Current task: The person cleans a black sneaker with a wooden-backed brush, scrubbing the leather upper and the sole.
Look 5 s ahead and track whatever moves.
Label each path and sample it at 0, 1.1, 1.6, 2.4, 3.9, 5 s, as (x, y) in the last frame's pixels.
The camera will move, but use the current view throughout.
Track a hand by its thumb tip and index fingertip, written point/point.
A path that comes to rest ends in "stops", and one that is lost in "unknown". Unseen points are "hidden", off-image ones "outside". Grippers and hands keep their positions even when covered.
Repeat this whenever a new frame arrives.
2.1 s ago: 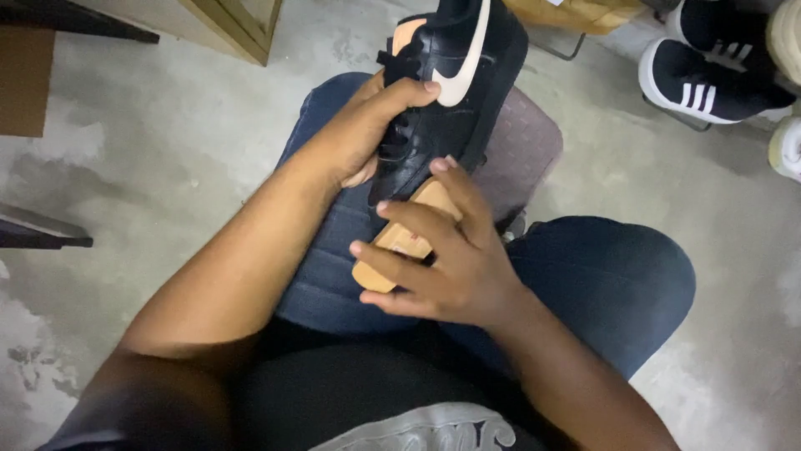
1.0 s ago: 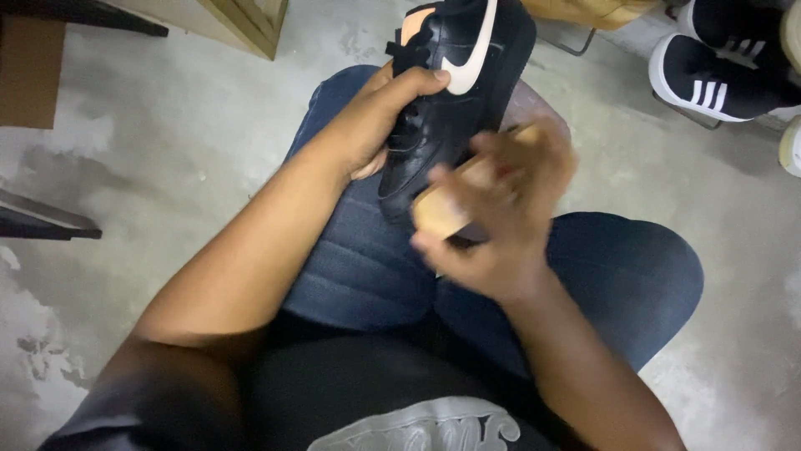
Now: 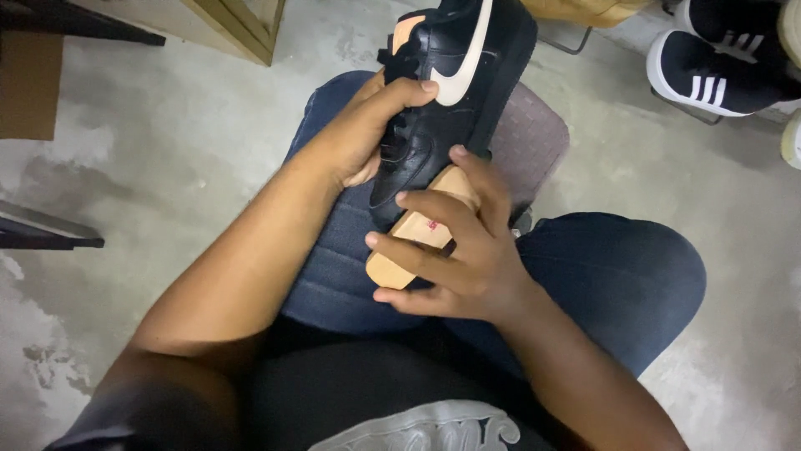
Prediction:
wooden-backed shoe brush: (423, 227) (502, 166) (472, 190) (491, 180) (432, 218) (487, 172)
left hand: (433, 88)/(449, 83) (432, 88)/(434, 80) (432, 86)/(436, 80) (436, 67)/(451, 69) (433, 64)/(457, 73) (433, 76)/(440, 66)
right hand: (377, 303)/(379, 240) (453, 195)/(482, 140) (414, 238)/(434, 181) (428, 211)/(452, 175) (369, 283)/(382, 232) (432, 207)/(449, 161)

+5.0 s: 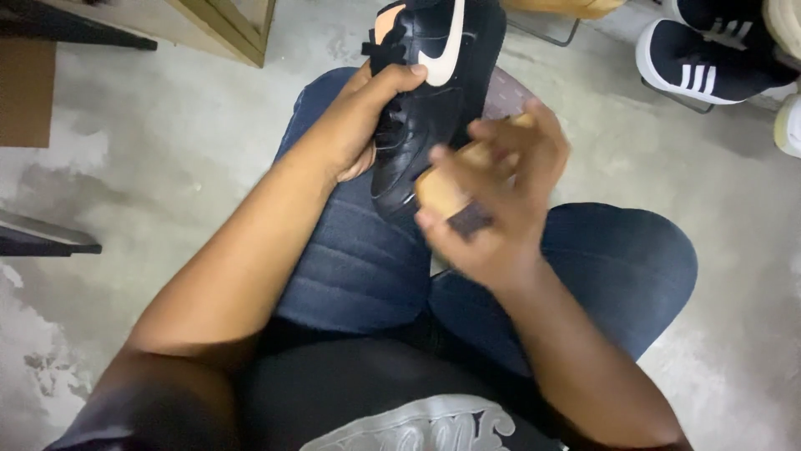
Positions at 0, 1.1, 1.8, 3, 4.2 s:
wooden-backed shoe brush: (476, 168) (433, 203) (482, 166) (463, 178) (435, 200)
right hand: (422, 204)/(437, 157) (373, 268)/(385, 215) (430, 203)/(446, 155) (408, 222)/(422, 174) (380, 263)/(384, 212)

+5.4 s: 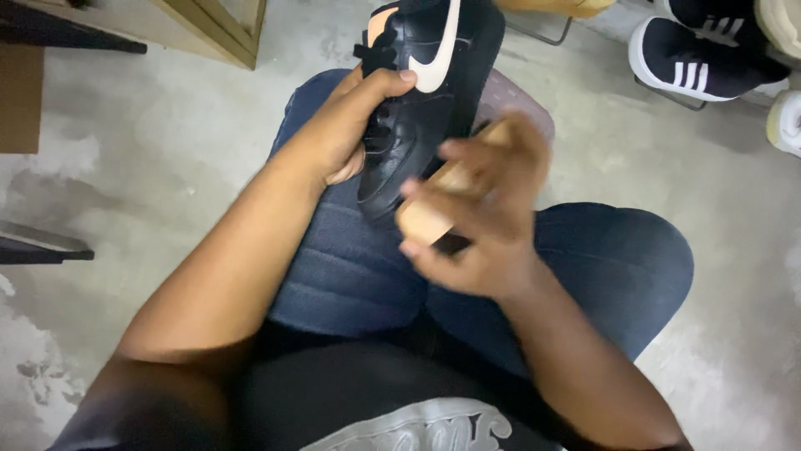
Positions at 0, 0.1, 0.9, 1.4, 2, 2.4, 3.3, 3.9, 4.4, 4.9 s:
wooden-backed shoe brush: (454, 184) (423, 211) (451, 188) (443, 195) (444, 192) (458, 182) (462, 177) (468, 174) (459, 183) (458, 182)
right hand: (403, 236)/(409, 187) (373, 272)/(374, 228) (400, 238)/(405, 193) (389, 245)/(395, 202) (393, 247)/(398, 196) (407, 228)/(412, 180) (408, 223)/(419, 177) (416, 218)/(424, 171) (408, 231)/(414, 180) (410, 227)/(415, 179)

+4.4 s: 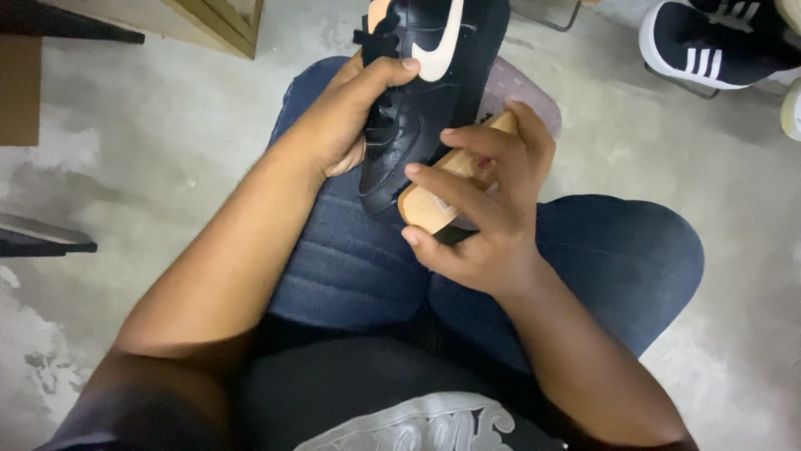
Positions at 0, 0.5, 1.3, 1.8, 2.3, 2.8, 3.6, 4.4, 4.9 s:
wooden-backed shoe brush: (458, 174) (457, 173) (461, 172) (448, 183) (435, 198) (444, 185) (448, 184) (462, 174) (467, 170)
right hand: (406, 224)/(411, 172) (407, 220)/(413, 171) (414, 219)/(419, 169) (396, 237)/(403, 186) (378, 254)/(381, 204) (392, 241)/(398, 192) (395, 237)/(398, 189) (410, 225)/(415, 172) (415, 216)/(422, 165)

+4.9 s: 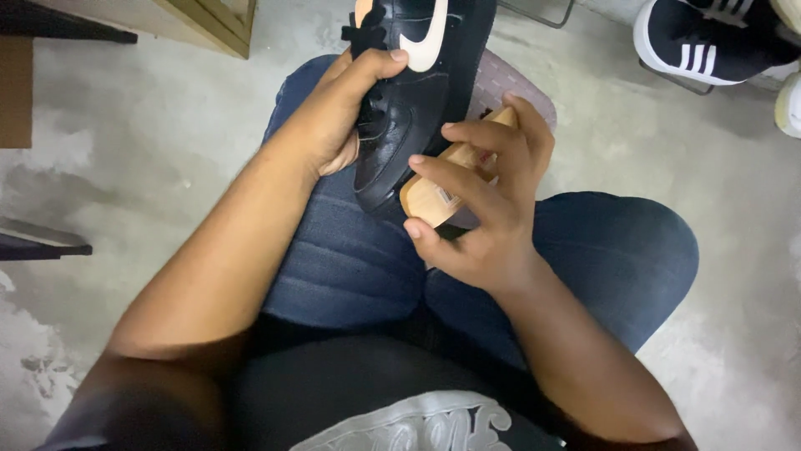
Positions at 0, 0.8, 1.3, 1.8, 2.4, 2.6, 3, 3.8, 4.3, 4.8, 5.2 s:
black sneaker with white swoosh: (422, 81) (419, 83) (423, 94) (425, 91) (426, 91) (428, 90) (430, 98) (431, 95) (450, 98) (451, 106) (465, 112)
wooden-backed shoe brush: (459, 168) (442, 180) (437, 192) (458, 171) (447, 188) (435, 197) (419, 216) (428, 191) (524, 111) (501, 137) (534, 130)
left hand: (399, 55)/(405, 54) (395, 60)/(403, 57) (400, 75)/(402, 63) (402, 72)/(408, 62) (405, 73)/(408, 62) (406, 75)/(407, 62) (408, 76)/(415, 67) (422, 75)/(428, 83) (458, 46)/(471, 87) (443, 60)/(464, 99) (463, 64)/(480, 94)
right hand: (408, 215)/(415, 164) (391, 239)/(394, 186) (384, 255)/(388, 202) (401, 224)/(415, 172) (392, 241)/(405, 196) (378, 261)/(388, 209) (367, 282)/(372, 236) (387, 264)/(388, 200) (488, 147)/(493, 88) (457, 183)/(471, 116) (499, 167)/(504, 109)

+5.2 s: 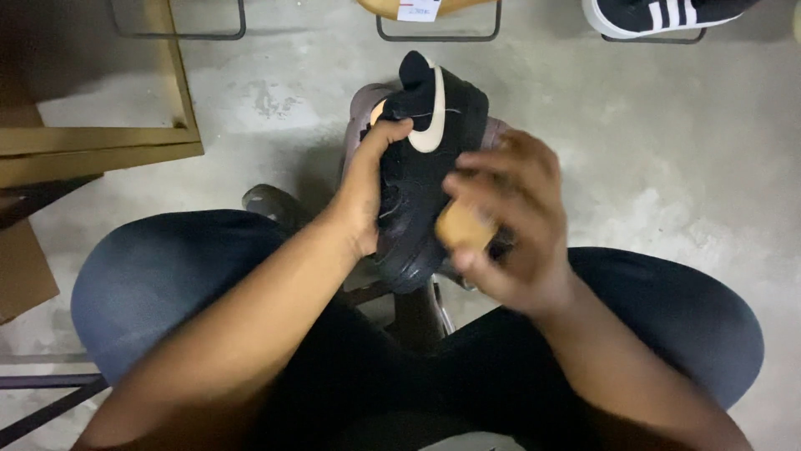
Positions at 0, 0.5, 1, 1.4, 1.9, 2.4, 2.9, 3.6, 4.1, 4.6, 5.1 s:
black sneaker with white swoosh: (425, 168) (427, 162) (421, 153) (430, 154) (435, 150) (434, 150) (430, 147) (426, 146) (419, 141) (424, 149) (423, 149)
wooden-backed shoe brush: (484, 203) (453, 246) (427, 269) (431, 267) (448, 251) (480, 213) (482, 209) (439, 256) (457, 230) (472, 206) (481, 202)
left hand: (410, 125)/(437, 144) (408, 122)/(439, 144) (403, 115)/(440, 137) (406, 114)/(434, 134) (408, 111)/(450, 147) (399, 113)/(440, 136) (396, 109)/(438, 121) (394, 106)/(437, 125) (391, 99)/(424, 128) (404, 111)/(430, 117) (404, 109)/(434, 111)
right hand: (457, 250)/(451, 185) (413, 326)/(411, 250) (384, 347)/(389, 282) (396, 354)/(387, 284) (399, 335)/(404, 263) (429, 280)/(447, 210) (421, 271)/(448, 203) (381, 343)/(400, 270) (406, 306)/(418, 232) (425, 253)/(441, 188) (439, 242)/(455, 185)

